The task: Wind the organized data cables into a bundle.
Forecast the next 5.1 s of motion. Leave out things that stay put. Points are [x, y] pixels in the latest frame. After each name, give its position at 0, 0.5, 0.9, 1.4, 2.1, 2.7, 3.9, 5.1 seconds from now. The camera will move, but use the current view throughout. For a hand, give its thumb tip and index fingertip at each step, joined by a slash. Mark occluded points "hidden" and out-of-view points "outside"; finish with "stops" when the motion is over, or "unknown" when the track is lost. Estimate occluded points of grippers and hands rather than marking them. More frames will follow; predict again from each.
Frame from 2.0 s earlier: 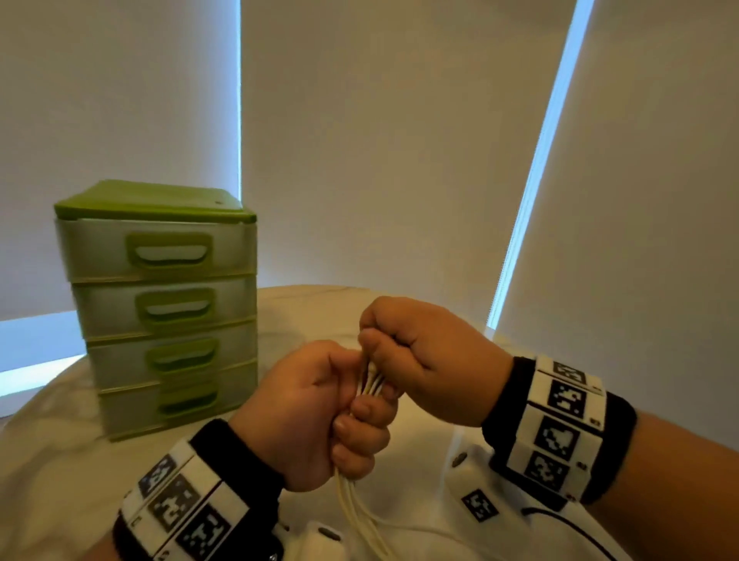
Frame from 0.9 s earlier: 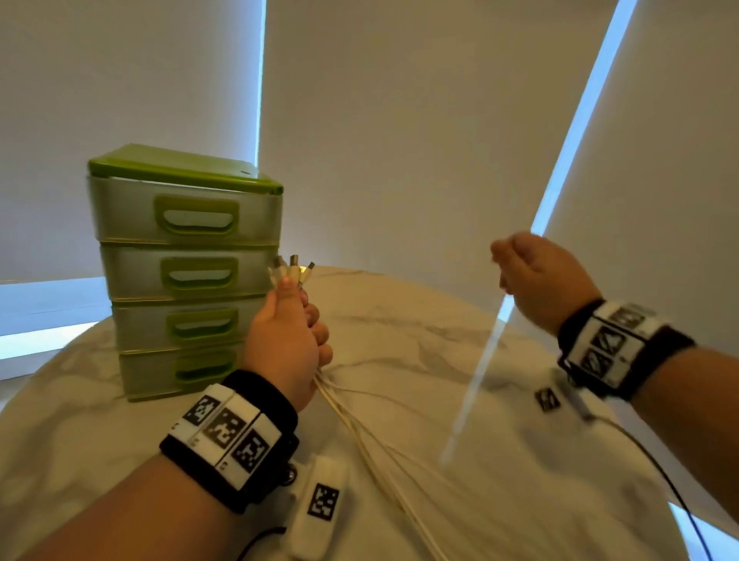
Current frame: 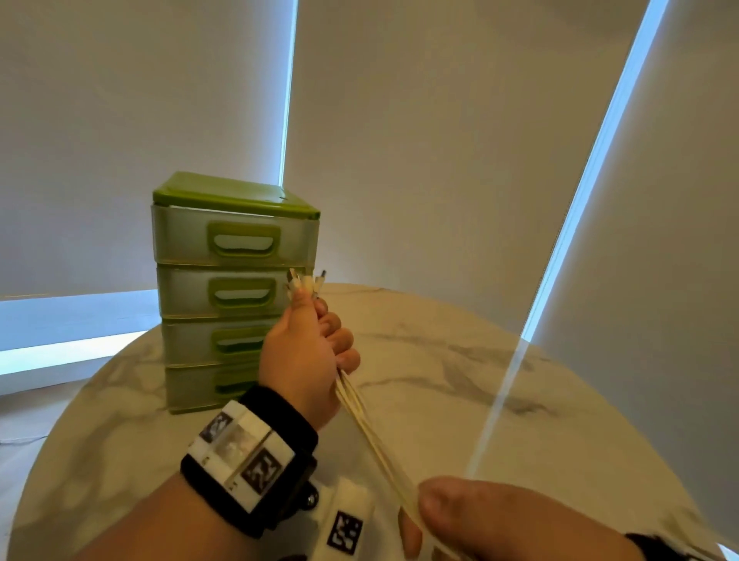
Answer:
bundle of white data cables: [352, 403] [370, 422] [354, 413] [358, 408] [420, 437] [366, 359] [360, 380] [383, 409]
left hand: [296, 282]/[323, 309] [355, 301]/[371, 331] [308, 288]/[333, 316] [309, 291]/[336, 319] [422, 369]/[443, 410] [347, 325]/[364, 342] [348, 329]/[357, 322] [409, 418]/[407, 396]

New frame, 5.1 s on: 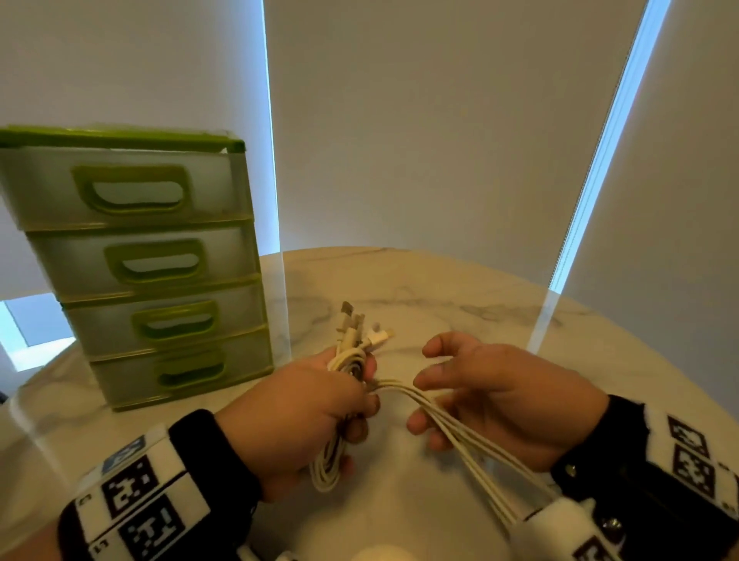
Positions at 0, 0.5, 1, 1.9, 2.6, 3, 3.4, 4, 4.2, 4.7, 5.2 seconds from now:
bundle of white data cables: [349, 399] [314, 360] [322, 359] [295, 306] [304, 335] [297, 357] [301, 355] [299, 341] [294, 341] [269, 341] [345, 399]
left hand: [383, 408]/[381, 379] [328, 360]/[333, 340] [312, 353]/[320, 349] [298, 319]/[303, 300] [286, 285]/[321, 314] [276, 276]/[331, 319] [355, 321]/[327, 318] [325, 324]/[319, 293] [303, 319]/[302, 277] [273, 292]/[264, 254] [358, 400]/[396, 362]
right hand: [426, 389]/[416, 350] [431, 351]/[422, 342] [486, 127]/[451, 176] [394, 260]/[383, 257] [349, 306]/[337, 335] [305, 386]/[315, 396] [309, 390]/[320, 409] [294, 454]/[295, 386] [317, 444]/[318, 411] [412, 476]/[422, 521] [396, 356]/[397, 357]

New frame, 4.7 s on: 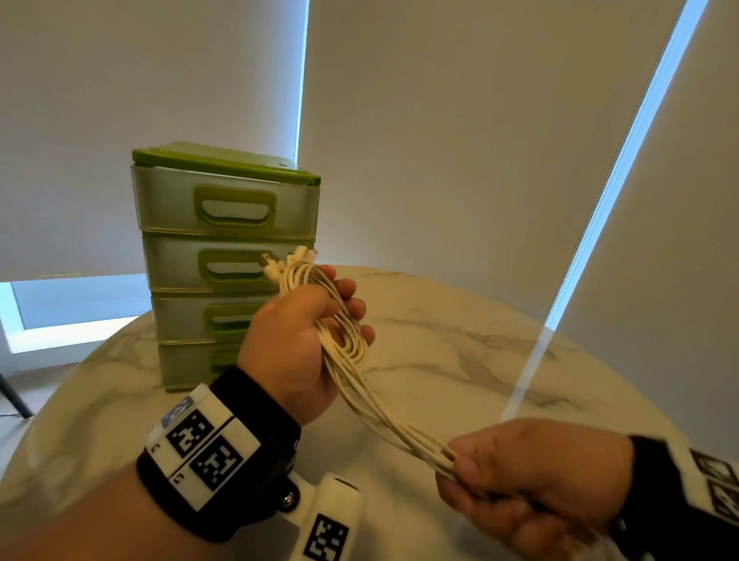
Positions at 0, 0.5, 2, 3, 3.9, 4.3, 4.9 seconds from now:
bundle of white data cables: [337, 341] [384, 398] [370, 372] [369, 363] [350, 347] [360, 363] [347, 348]
left hand: [335, 302]/[334, 270] [404, 397]/[430, 371] [407, 315]/[377, 356] [416, 359]/[395, 329] [356, 349]/[364, 308] [371, 360]/[390, 329] [350, 346]/[382, 310]
right hand: [450, 457]/[456, 494] [426, 367]/[426, 368] [375, 425]/[360, 380] [403, 412]/[371, 384] [406, 440]/[371, 442] [411, 409]/[416, 380] [426, 421]/[409, 434]

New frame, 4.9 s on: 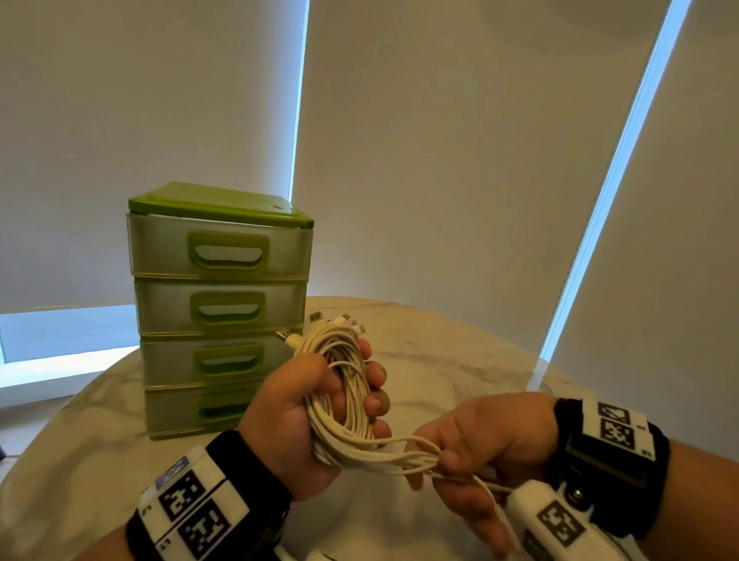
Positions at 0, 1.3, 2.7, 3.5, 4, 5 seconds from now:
bundle of white data cables: [341, 396] [357, 408] [375, 434] [366, 431] [372, 437] [362, 434]
left hand: [344, 396]/[375, 355] [390, 402]/[376, 393] [400, 452]/[409, 427] [398, 433]/[423, 429] [399, 467]/[408, 443] [384, 428]/[414, 415]
right hand: [422, 473]/[405, 486] [419, 480]/[400, 456] [422, 362]/[397, 370] [368, 442]/[367, 362] [397, 385]/[393, 354] [393, 397]/[399, 336]

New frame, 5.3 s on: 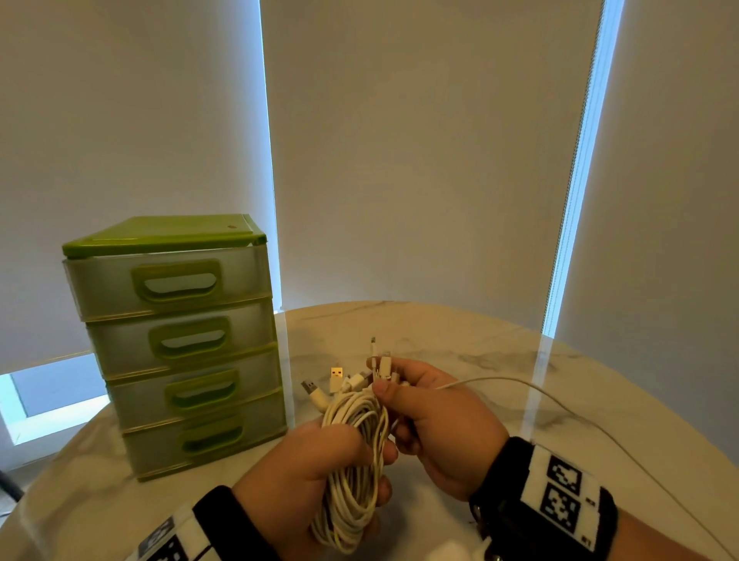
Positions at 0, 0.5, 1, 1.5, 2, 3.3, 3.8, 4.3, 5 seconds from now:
bundle of white data cables: [351, 460] [351, 456] [348, 456] [343, 464] [340, 467] [300, 408] [307, 409] [280, 400] [344, 469]
left hand: [373, 472]/[400, 448] [354, 376]/[408, 412] [363, 455]/[406, 431] [341, 364]/[401, 418] [363, 396]/[386, 431] [329, 414]/[332, 387] [335, 366]/[345, 371] [303, 381]/[296, 359] [363, 484]/[402, 451]
right hand: [372, 385]/[360, 374] [368, 388]/[363, 348] [375, 382]/[368, 380] [362, 405]/[328, 343] [360, 425]/[328, 330] [362, 398]/[347, 417] [317, 415]/[292, 388] [364, 463]/[336, 456] [376, 425]/[368, 392]

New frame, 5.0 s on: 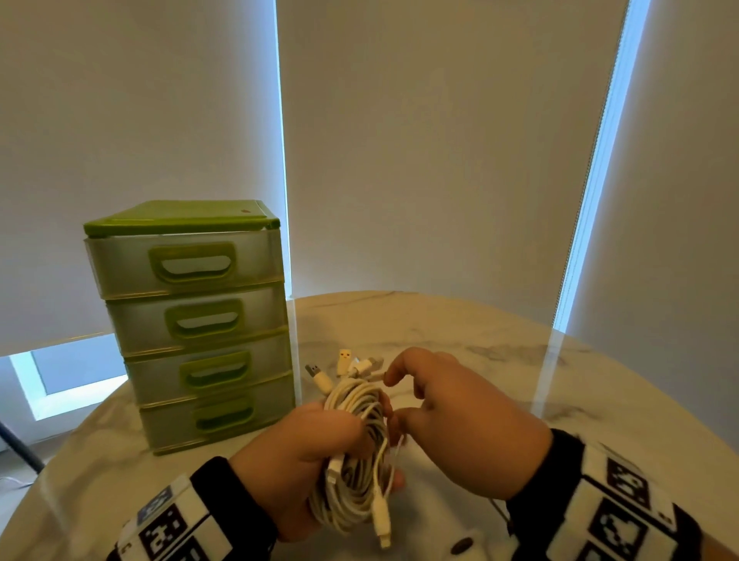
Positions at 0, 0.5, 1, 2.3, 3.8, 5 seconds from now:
bundle of white data cables: [352, 449] [332, 412] [327, 403] [300, 385] [292, 383] [313, 393]
left hand: [372, 462]/[410, 433] [362, 414]/[375, 387] [362, 390]/[373, 385] [322, 358]/[328, 339] [327, 361]/[328, 372] [342, 397]/[345, 384]
right hand: [384, 408]/[377, 376] [346, 430]/[356, 363] [361, 389]/[355, 421] [361, 361]/[329, 343] [334, 419]/[299, 390] [403, 374]/[392, 380]

